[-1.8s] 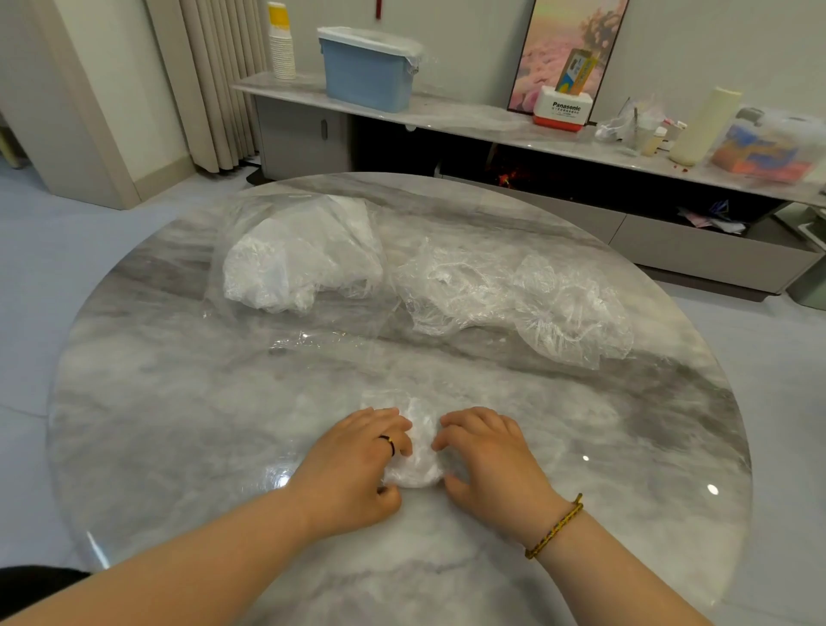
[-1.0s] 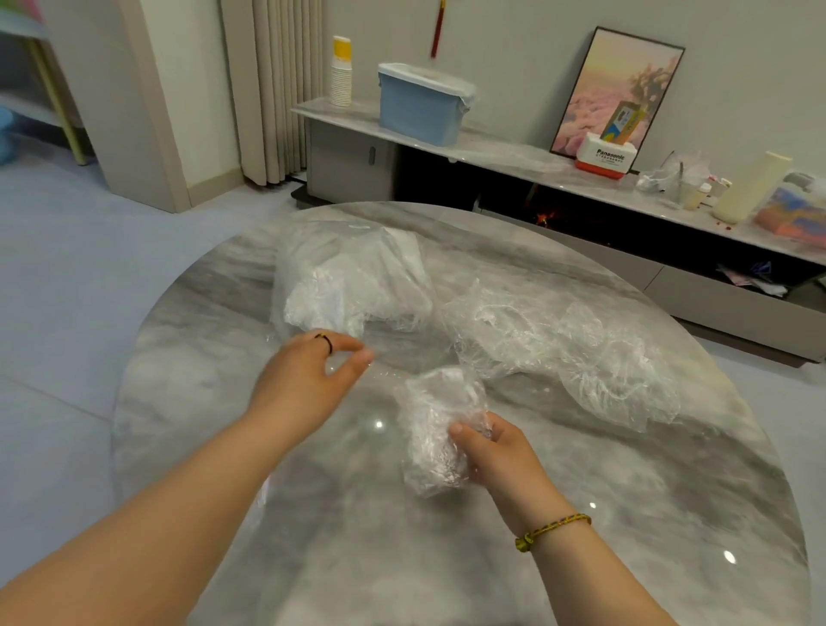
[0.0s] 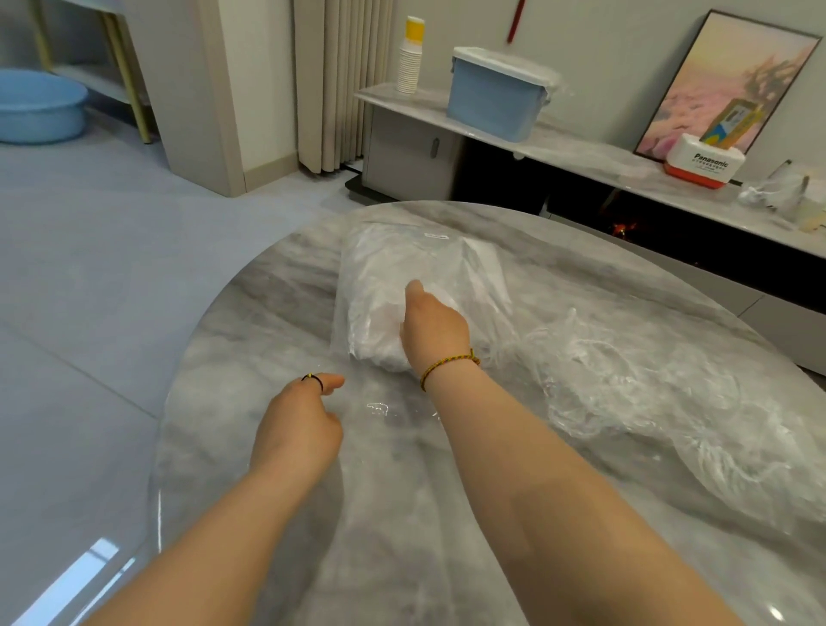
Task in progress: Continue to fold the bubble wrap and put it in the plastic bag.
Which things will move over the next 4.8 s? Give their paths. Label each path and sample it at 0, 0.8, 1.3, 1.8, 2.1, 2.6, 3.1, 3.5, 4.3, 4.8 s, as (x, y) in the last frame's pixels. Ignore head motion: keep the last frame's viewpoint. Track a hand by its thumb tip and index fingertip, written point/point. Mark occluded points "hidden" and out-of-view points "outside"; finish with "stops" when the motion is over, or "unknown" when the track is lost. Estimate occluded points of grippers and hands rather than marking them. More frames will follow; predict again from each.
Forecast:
clear plastic wrap piece: (594, 381) (594, 381) (594, 381) (594, 381) (594, 381) (594, 381) (594, 381) (601, 380) (649, 579) (631, 611)
left hand: (311, 407)/(333, 367) (359, 383)/(370, 335) (308, 401)/(310, 351) (310, 411)/(322, 350) (327, 401)/(322, 343) (340, 368)/(341, 343) (504, 549)/(504, 546) (507, 558)/(504, 548) (509, 619)/(513, 595) outside
right hand: (424, 315)/(412, 291) (419, 383)/(391, 341) (375, 330)/(373, 287) (361, 325)/(356, 287) (351, 326)/(352, 287) (397, 336)/(387, 305) (609, 449)/(625, 397) (594, 448)/(597, 446) outside outside

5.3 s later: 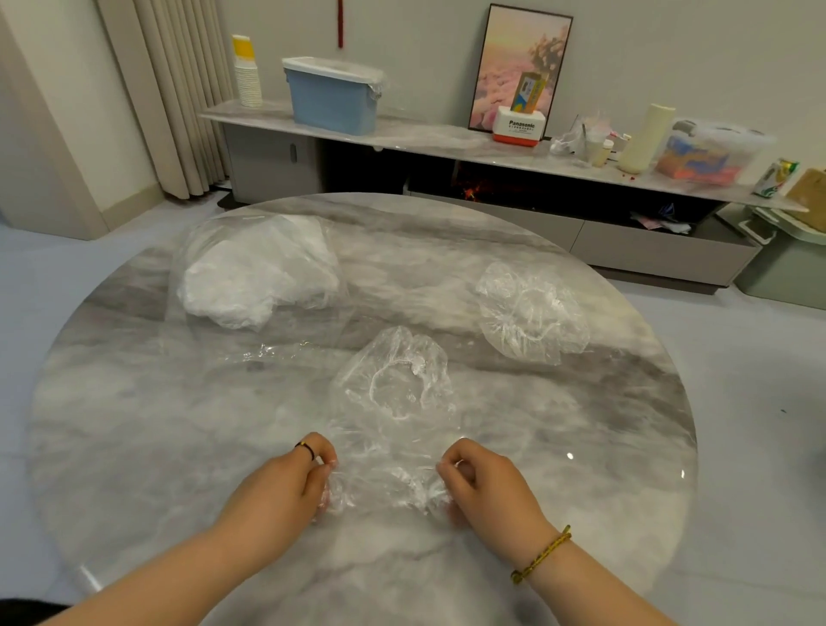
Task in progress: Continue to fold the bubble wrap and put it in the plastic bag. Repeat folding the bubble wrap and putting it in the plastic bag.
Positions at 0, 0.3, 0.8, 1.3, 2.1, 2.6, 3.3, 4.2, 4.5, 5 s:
clear plastic wrap piece: (385, 471) (384, 474) (378, 471) (367, 468) (348, 471) (345, 489) (358, 467) (367, 466) (371, 454) (383, 476)
clear plastic wrap piece: (395, 379) (395, 379) (395, 379) (389, 331) stops
left hand: (323, 452)/(332, 464) (340, 439)/(338, 414) (374, 531)/(384, 519) (343, 514)/(357, 533) (350, 502)/(353, 463) (312, 438)/(309, 448) (347, 439)/(341, 445) (330, 525)/(357, 496) (325, 446)/(334, 432) (367, 438)/(369, 428)
right hand: (437, 459)/(444, 480) (428, 443)/(440, 451) (408, 450)/(406, 402) (441, 364)/(425, 326) (381, 470)/(412, 416) (392, 471)/(388, 453) (399, 478)/(398, 485) (424, 490)/(397, 468) (426, 445)/(416, 444) (430, 445)/(422, 434)

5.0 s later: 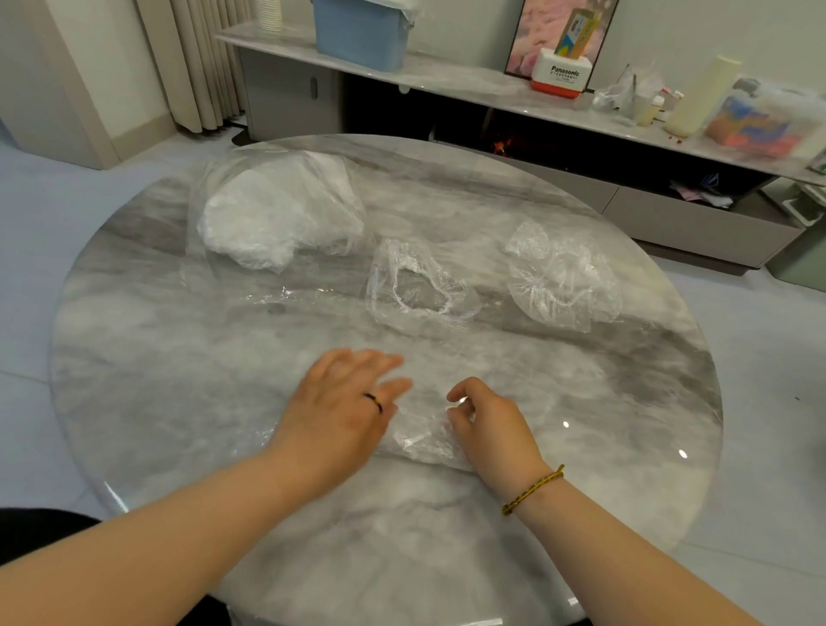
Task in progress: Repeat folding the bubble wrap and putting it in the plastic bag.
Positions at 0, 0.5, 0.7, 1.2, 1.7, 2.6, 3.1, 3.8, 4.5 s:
clear plastic wrap piece: (407, 428) (399, 436) (401, 435) (411, 440) (391, 476) (430, 372) (407, 405) (419, 408) (412, 411)
left hand: (396, 389)/(395, 381) (406, 435)/(374, 456) (416, 462)/(402, 377) (435, 449)/(407, 379) (403, 439)/(396, 431) (431, 405)/(416, 373) (403, 414)/(370, 430) (433, 409)/(401, 370) (418, 429)/(402, 343)
right hand: (454, 402)/(445, 391) (406, 446)/(408, 449) (417, 411)/(414, 448) (417, 421)/(435, 363) (461, 394)/(457, 374) (421, 407)/(420, 383) (415, 407)/(442, 436) (437, 418)/(440, 357) (434, 439)/(404, 379)

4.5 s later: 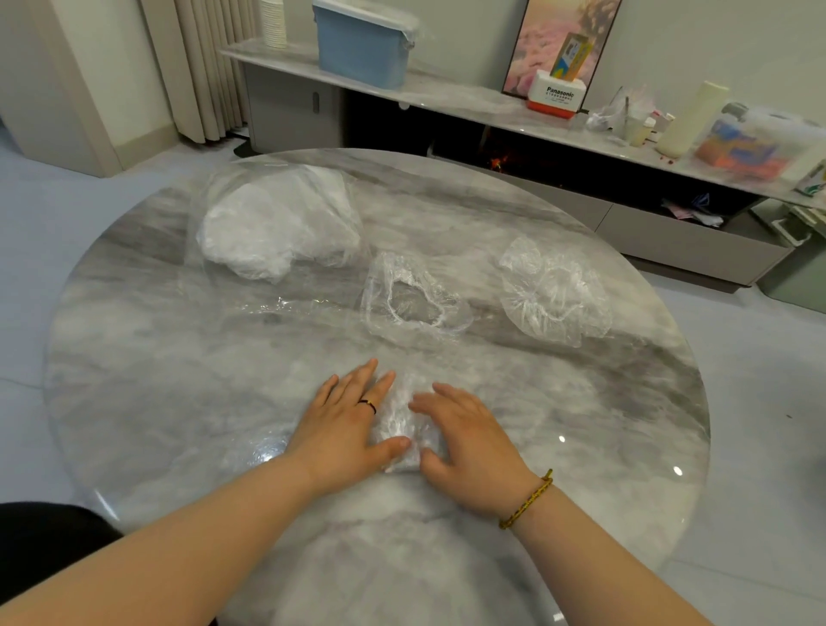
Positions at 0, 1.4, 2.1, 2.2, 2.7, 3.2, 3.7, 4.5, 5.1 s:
clear plastic wrap piece: (404, 423) (284, 251) (268, 254) (261, 248) hidden hidden hidden hidden hidden
clear plastic wrap piece: (412, 297) (412, 297) (412, 297) (412, 297) (412, 297) (412, 297) (412, 297) (419, 373) (411, 385)
clear plastic bag of folded wraps: (277, 230) (258, 225) (268, 226) (270, 227) (276, 230) (270, 228) (278, 231) stops
left hand: (409, 440)/(396, 356) (267, 354)/(256, 308) (268, 353)/(257, 309) (269, 355)/(258, 308) (272, 360)/(259, 310) (281, 351)/(264, 293) (320, 345)/(330, 291) (359, 465)/(377, 428) (361, 422)/(344, 436)
right hand: (424, 451)/(396, 391) (295, 257)/(290, 260) (274, 256)/(264, 236) (252, 255)/(256, 241) (270, 255)/(278, 233) (274, 236)/(279, 201) (392, 326)/(388, 301) (445, 471)/(429, 455) (473, 418)/(468, 426)

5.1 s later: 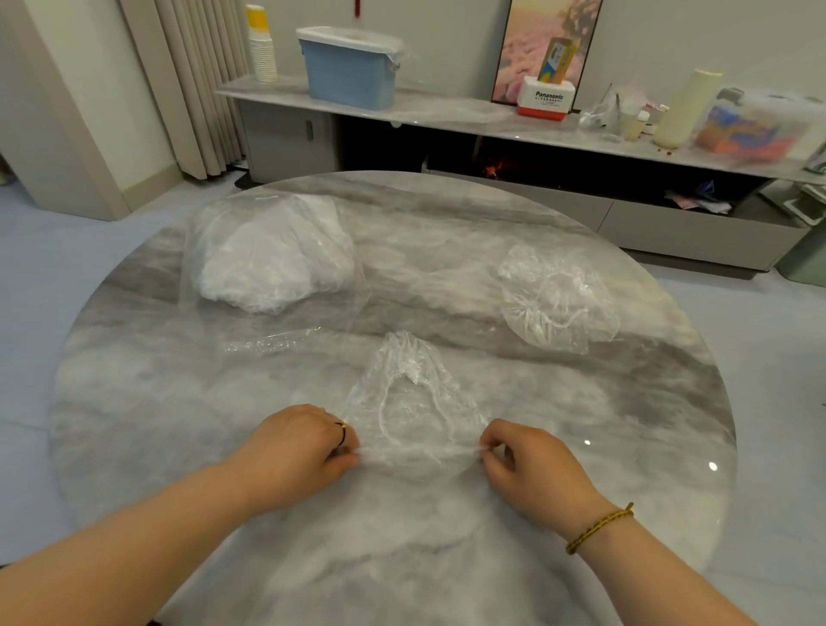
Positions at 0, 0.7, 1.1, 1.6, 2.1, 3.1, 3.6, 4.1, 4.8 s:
clear plastic wrap piece: (413, 407) (407, 429) (406, 429) (411, 421) (414, 429) (424, 450) (416, 449) (419, 461) (389, 480)
left hand: (361, 452)/(346, 466) (358, 406)/(350, 386) (370, 438)/(384, 453) (393, 469)/(394, 419) (355, 419)/(342, 436) (414, 461)/(385, 459) (405, 496)/(418, 405) (407, 439)/(399, 406) (404, 445)/(396, 414)
right hand: (477, 438)/(473, 447) (469, 430)/(464, 397) (427, 452)/(402, 453) (451, 477)/(422, 471) (478, 434)/(461, 434) (472, 409)/(473, 373) (435, 456)/(422, 392) (479, 430)/(482, 425) (436, 408)/(440, 397)

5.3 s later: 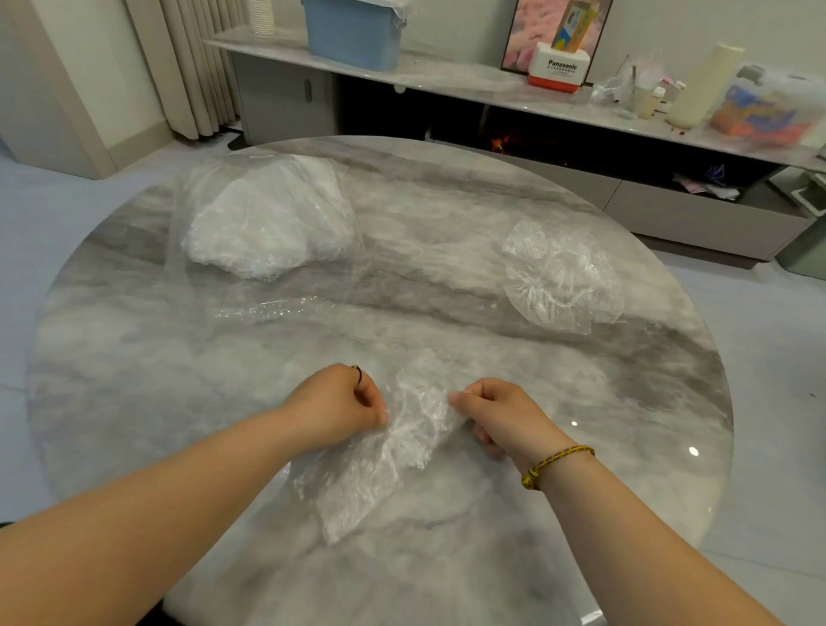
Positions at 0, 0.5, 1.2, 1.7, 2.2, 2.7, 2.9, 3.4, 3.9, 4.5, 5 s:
clear plastic wrap piece: (387, 445) (420, 361) (402, 409) (411, 420) (402, 429) (382, 371) (356, 326) (244, 279) (245, 267) (255, 264) (255, 264)
left hand: (390, 414)/(382, 413) (395, 374)/(396, 354) (381, 390)/(366, 395) (407, 436)/(410, 357) (419, 424)/(405, 342) (371, 360)/(368, 347) (264, 269)/(265, 277) (184, 308)/(176, 268) (216, 282)/(198, 257) (230, 283)/(216, 237) (287, 295)/(290, 256)
right hand: (447, 389)/(466, 405) (411, 378)/(422, 370) (415, 404)/(443, 425) (418, 398)/(436, 345) (411, 406)/(424, 406) (379, 377)/(378, 378) (364, 329)/(365, 330) (253, 249)/(249, 257) (240, 252)/(236, 245) (255, 268)/(228, 232) (321, 267)/(301, 246)

